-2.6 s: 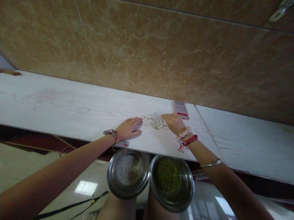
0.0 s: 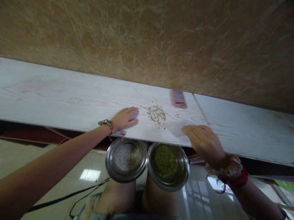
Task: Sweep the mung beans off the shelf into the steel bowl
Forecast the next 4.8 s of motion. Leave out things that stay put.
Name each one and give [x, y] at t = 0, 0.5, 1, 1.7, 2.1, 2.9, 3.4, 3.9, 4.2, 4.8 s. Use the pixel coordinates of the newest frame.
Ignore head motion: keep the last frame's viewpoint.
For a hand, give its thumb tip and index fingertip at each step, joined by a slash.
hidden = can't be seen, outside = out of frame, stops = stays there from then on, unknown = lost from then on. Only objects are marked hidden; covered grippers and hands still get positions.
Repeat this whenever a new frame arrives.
translucent plastic scraper: [176, 128] [178, 127] [178, 129] [182, 132] [182, 135] [180, 134] [182, 133] [183, 130] [179, 133] [178, 131]
right hand: [190, 133]/[180, 130] [191, 131]/[181, 129] [194, 133]/[183, 132] [198, 137]/[188, 134] [200, 140]/[189, 138] [199, 140]/[187, 137] [199, 138]/[188, 136] [199, 135]/[187, 131] [196, 137]/[185, 136] [195, 136]/[185, 134]

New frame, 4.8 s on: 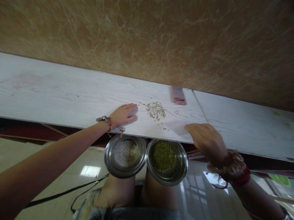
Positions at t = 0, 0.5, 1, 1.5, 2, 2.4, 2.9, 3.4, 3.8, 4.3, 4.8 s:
translucent plastic scraper: [177, 127] [178, 129] [174, 129] [183, 131] [182, 126] [179, 128] [174, 109] [145, 101] [145, 105] [162, 101] [150, 103]
left hand: [136, 116]/[138, 109] [136, 116]/[138, 109] [136, 116]/[138, 109] [136, 116]/[138, 109] [136, 116]/[137, 108] [136, 116]/[138, 109] [135, 116]/[138, 108] [136, 116]/[135, 104] [135, 116]/[133, 102] stops
right hand: [195, 132]/[184, 130] [195, 132]/[184, 131] [191, 133]/[182, 131] [202, 132]/[191, 132] [196, 124]/[187, 124] [194, 127]/[185, 130] [182, 107]/[175, 107] [155, 101]/[148, 102] [157, 103]/[149, 104] [172, 99]/[165, 100] [160, 100]/[152, 101]

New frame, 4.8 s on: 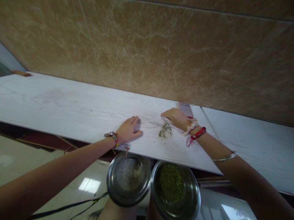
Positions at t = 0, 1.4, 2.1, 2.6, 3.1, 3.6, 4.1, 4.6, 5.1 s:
translucent plastic scraper: [157, 120] [169, 127] [179, 158] [189, 147] [184, 158] [183, 161] [186, 162] stops
scattered mung beans: [165, 130] [168, 134] [169, 136] stops
right hand: [167, 117]/[159, 118] [182, 128]/[174, 130] [197, 173]/[183, 165] [207, 150]/[195, 147] [203, 164]/[192, 164] [200, 168]/[192, 168] [204, 169]/[197, 172] [207, 165]/[199, 168] [205, 167]/[198, 169]

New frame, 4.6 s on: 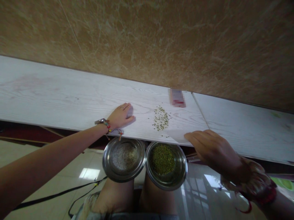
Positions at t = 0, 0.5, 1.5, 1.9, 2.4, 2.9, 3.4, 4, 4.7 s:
translucent plastic scraper: [178, 136] [176, 137] [182, 121] [178, 114] [180, 121] [179, 119] [183, 126] [195, 131] [179, 131]
left hand: [133, 117]/[132, 106] [133, 117]/[132, 107] [134, 117]/[131, 107] [133, 117]/[133, 108] [134, 119]/[137, 111] [134, 119]/[138, 114] stops
right hand: [193, 139]/[187, 143] [191, 140]/[186, 144] [199, 126]/[188, 124] [190, 115]/[183, 114] [196, 121]/[185, 119] [196, 120]/[185, 118] [202, 127]/[191, 126] [211, 134]/[203, 134] [194, 135]/[184, 134]

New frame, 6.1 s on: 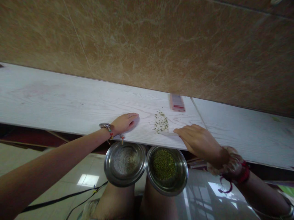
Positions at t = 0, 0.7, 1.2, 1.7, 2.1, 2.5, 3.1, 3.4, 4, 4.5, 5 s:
translucent plastic scraper: [169, 135] [160, 129] [167, 127] [174, 139] [177, 139] [179, 139] [179, 144] [172, 143] [174, 139] [171, 137] [176, 141]
right hand: [182, 135]/[173, 134] [172, 127]/[165, 130] [184, 126]/[174, 127] [192, 141]/[180, 141] [195, 141]/[183, 141] [196, 142]/[186, 142] [194, 147]/[186, 149] [188, 145]/[180, 147] [193, 142]/[181, 143] [187, 139]/[178, 140] [193, 144]/[183, 145]

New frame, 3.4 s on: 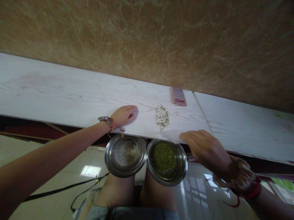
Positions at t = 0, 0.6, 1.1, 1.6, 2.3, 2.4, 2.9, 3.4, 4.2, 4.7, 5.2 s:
translucent plastic scraper: [173, 136] [175, 133] [172, 131] [177, 134] [179, 141] [180, 143] [180, 141] [175, 137] [174, 135] stops
right hand: [189, 138]/[181, 141] [194, 135]/[182, 136] [189, 132]/[179, 134] [194, 137]/[184, 139] [197, 147]/[186, 148] [199, 147]/[188, 148] [200, 144]/[187, 146] [192, 140]/[184, 143] [191, 138]/[181, 140] stops

